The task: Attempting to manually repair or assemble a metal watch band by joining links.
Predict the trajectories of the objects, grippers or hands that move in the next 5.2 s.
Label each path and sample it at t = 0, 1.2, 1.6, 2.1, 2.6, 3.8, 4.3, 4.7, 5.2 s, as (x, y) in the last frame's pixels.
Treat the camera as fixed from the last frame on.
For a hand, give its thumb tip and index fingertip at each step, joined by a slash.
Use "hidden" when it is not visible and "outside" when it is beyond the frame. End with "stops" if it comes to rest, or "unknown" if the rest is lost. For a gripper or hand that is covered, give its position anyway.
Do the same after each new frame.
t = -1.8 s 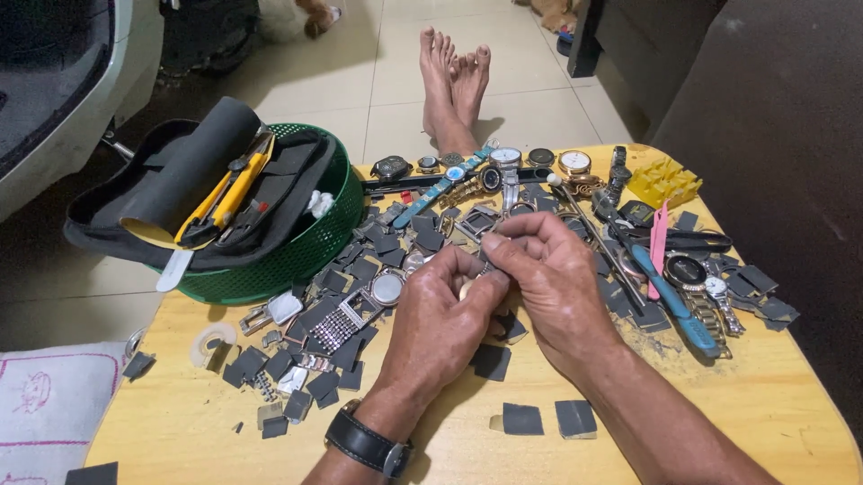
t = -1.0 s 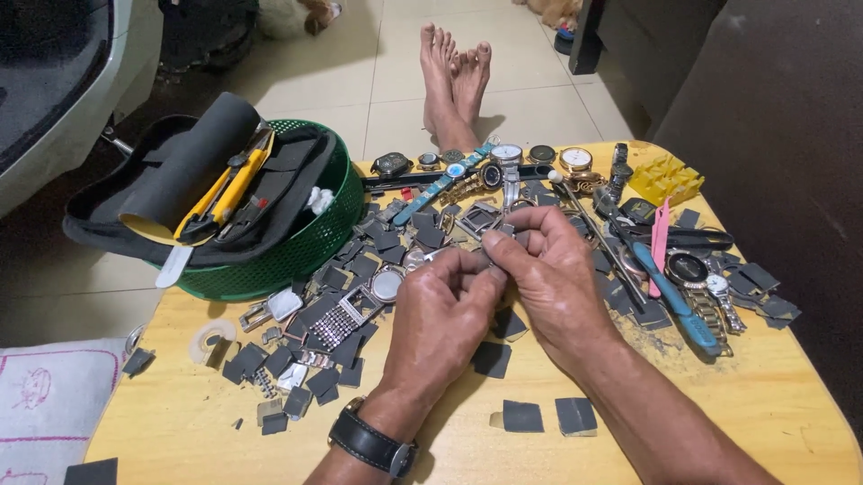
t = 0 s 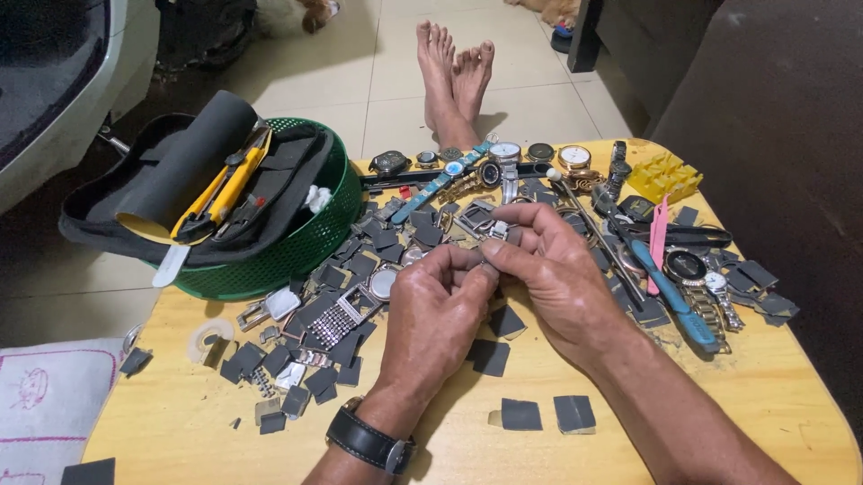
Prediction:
silver metal-band wristwatch: (487, 256) (477, 270) (482, 267) (481, 261) (468, 270) (473, 272) (482, 279) (487, 276) (465, 275)
left hand: (487, 273)/(490, 272) (461, 263)/(475, 241) (468, 269)/(488, 245) (486, 270)/(483, 255) (461, 273)/(485, 256) (465, 269)/(482, 250) (481, 269)/(489, 260) (480, 272)/(493, 268) (489, 278)/(490, 271)
right hand: (484, 242)/(494, 211) (475, 242)/(486, 225) (485, 220)/(494, 227) (498, 233)/(503, 226) (489, 241)/(492, 231) (478, 239)/(479, 237) (484, 238)/(496, 218) (501, 232)/(507, 220) (489, 239)/(504, 208)

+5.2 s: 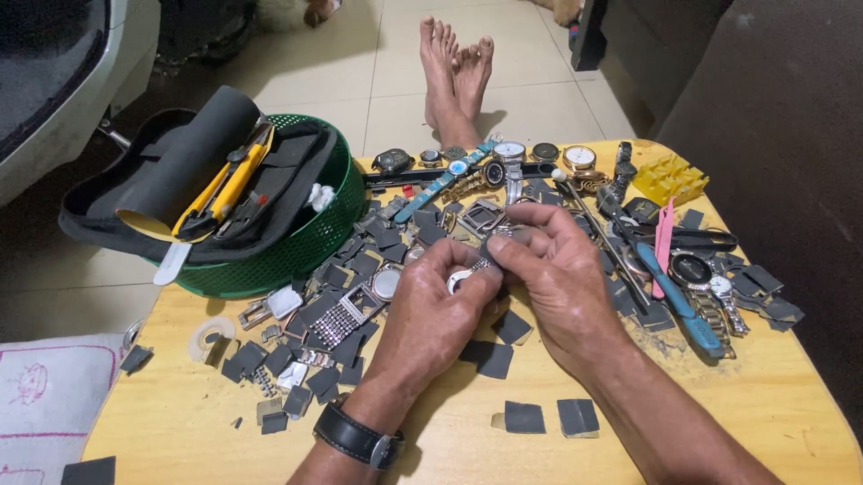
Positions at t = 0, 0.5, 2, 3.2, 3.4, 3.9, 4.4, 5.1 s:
silver metal-band wristwatch: (468, 275) (483, 275) (485, 259) (498, 270) (481, 265) (484, 269) (481, 278) (483, 263)
left hand: (493, 278)/(494, 271) (501, 289)/(504, 285) (478, 268)/(496, 275) (493, 291)/(490, 258) (485, 283)/(489, 265) (489, 284)/(495, 276) (501, 285)/(501, 273) (485, 278)/(498, 282)
right hand: (493, 239)/(509, 208) (502, 228)/(498, 215) (501, 229)/(511, 216) (509, 228)/(515, 217) (485, 246)/(504, 218) (497, 238)/(508, 219) (510, 228)/(522, 213) (484, 243)/(502, 212)

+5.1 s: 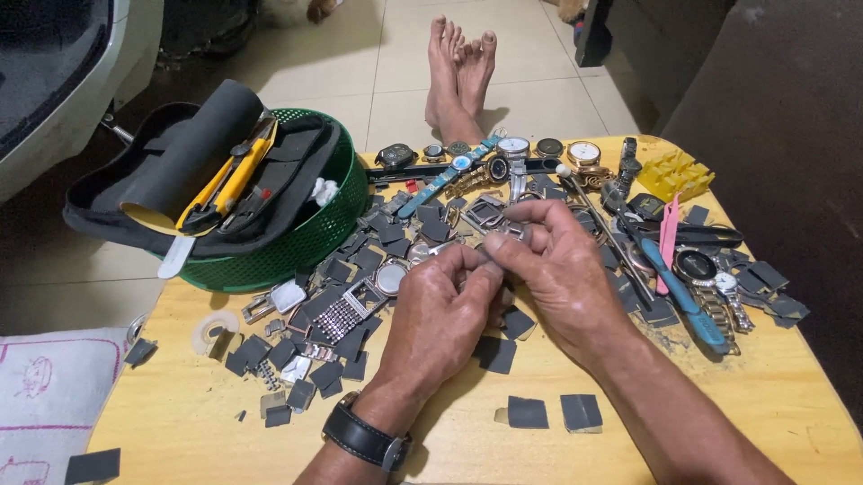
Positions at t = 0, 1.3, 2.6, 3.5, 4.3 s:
small dark sandpaper piece: hidden (485, 239) (496, 273) (490, 241) hidden
left hand: (488, 274)/(501, 278) (484, 269)/(495, 244) (491, 272)/(475, 217) (498, 282)/(497, 249) (500, 280)/(503, 275)
right hand: (488, 239)/(506, 208) (489, 230)/(478, 213) (487, 255)/(479, 236) (498, 238)/(504, 227) (516, 225)/(524, 208)

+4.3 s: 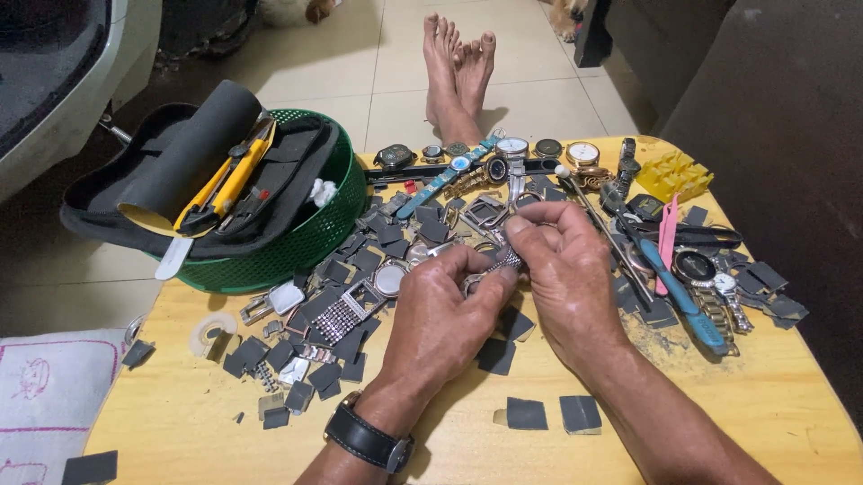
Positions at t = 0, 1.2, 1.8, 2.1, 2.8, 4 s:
silver metal-band wristwatch: (494, 267) (487, 274) (487, 258) (483, 257) (483, 251) (482, 264)
small dark sandpaper piece: hidden hidden hidden (498, 247) (536, 216) (486, 255)
left hand: (499, 282)/(502, 277) (503, 284)/(507, 277) (477, 262)/(488, 267) (471, 260)/(482, 267) (465, 257)/(480, 255) (481, 267)/(492, 243)
right hand: (515, 227)/(523, 210) (496, 237)/(510, 207) (505, 233)/(509, 225) (507, 233)/(503, 224) (559, 209)/(547, 206) (494, 248)/(487, 232)

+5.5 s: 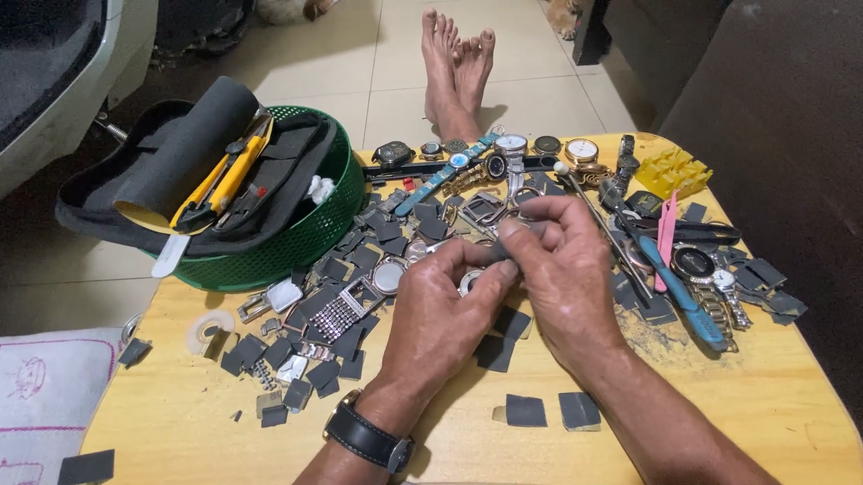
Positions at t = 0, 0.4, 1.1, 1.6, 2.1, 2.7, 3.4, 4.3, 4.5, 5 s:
silver metal-band wristwatch: (476, 278) (479, 275) (487, 282) (486, 277) (492, 276) (494, 272) (493, 271) (474, 273) (480, 266) (487, 255)
left hand: (505, 276)/(506, 264) (493, 278)/(495, 268) (478, 260)/(498, 263) (473, 270)/(491, 235) (479, 266)/(495, 240) (477, 268)/(488, 233) (475, 275)/(491, 248) (493, 269)/(499, 270) stops
right hand: (510, 222)/(530, 204) (499, 236)/(518, 208) (487, 235)/(509, 198) (488, 237)/(508, 202) (496, 235)/(511, 214) (487, 245)/(501, 210) (503, 227)/(516, 204) (490, 229)/(514, 195) (503, 223)/(524, 202) (496, 236)/(509, 207)

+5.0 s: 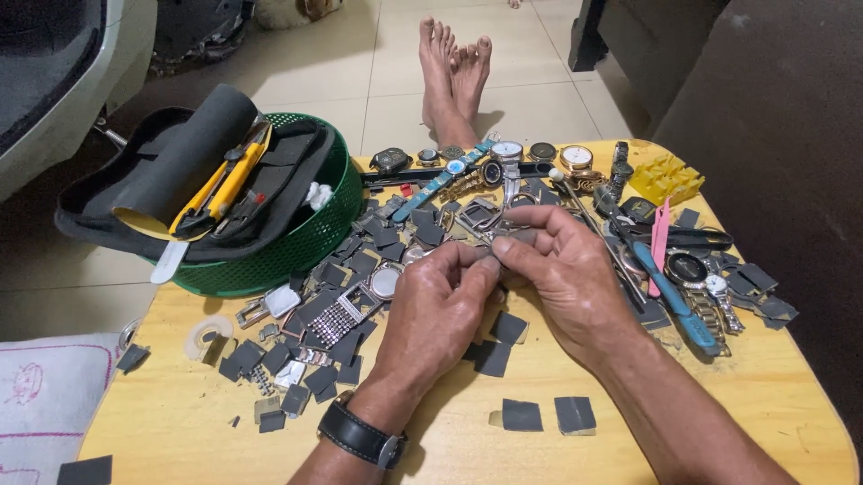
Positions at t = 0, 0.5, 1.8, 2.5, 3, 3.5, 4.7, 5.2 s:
silver metal-band wristwatch: (485, 259) (492, 275) (482, 275) (482, 279) (483, 285) (483, 281) (466, 248) (474, 258)
small dark sandpaper piece: hidden (502, 241) (484, 267) (484, 260) (484, 260) (483, 258) (477, 256) (485, 262)
left hand: (487, 269)/(494, 273) (498, 288)/(499, 282) (474, 264)/(489, 261) (471, 264)/(491, 266) (471, 259)/(488, 260) (477, 264)/(494, 260) (457, 256)/(482, 259) (453, 256)/(478, 255)
right hand: (494, 241)/(508, 211) (493, 244)/(504, 214) (479, 250)/(483, 240) (492, 240)/(487, 237) (493, 247)/(486, 237) (495, 250)/(486, 238) (486, 254)/(475, 240) (496, 254)/(476, 237)

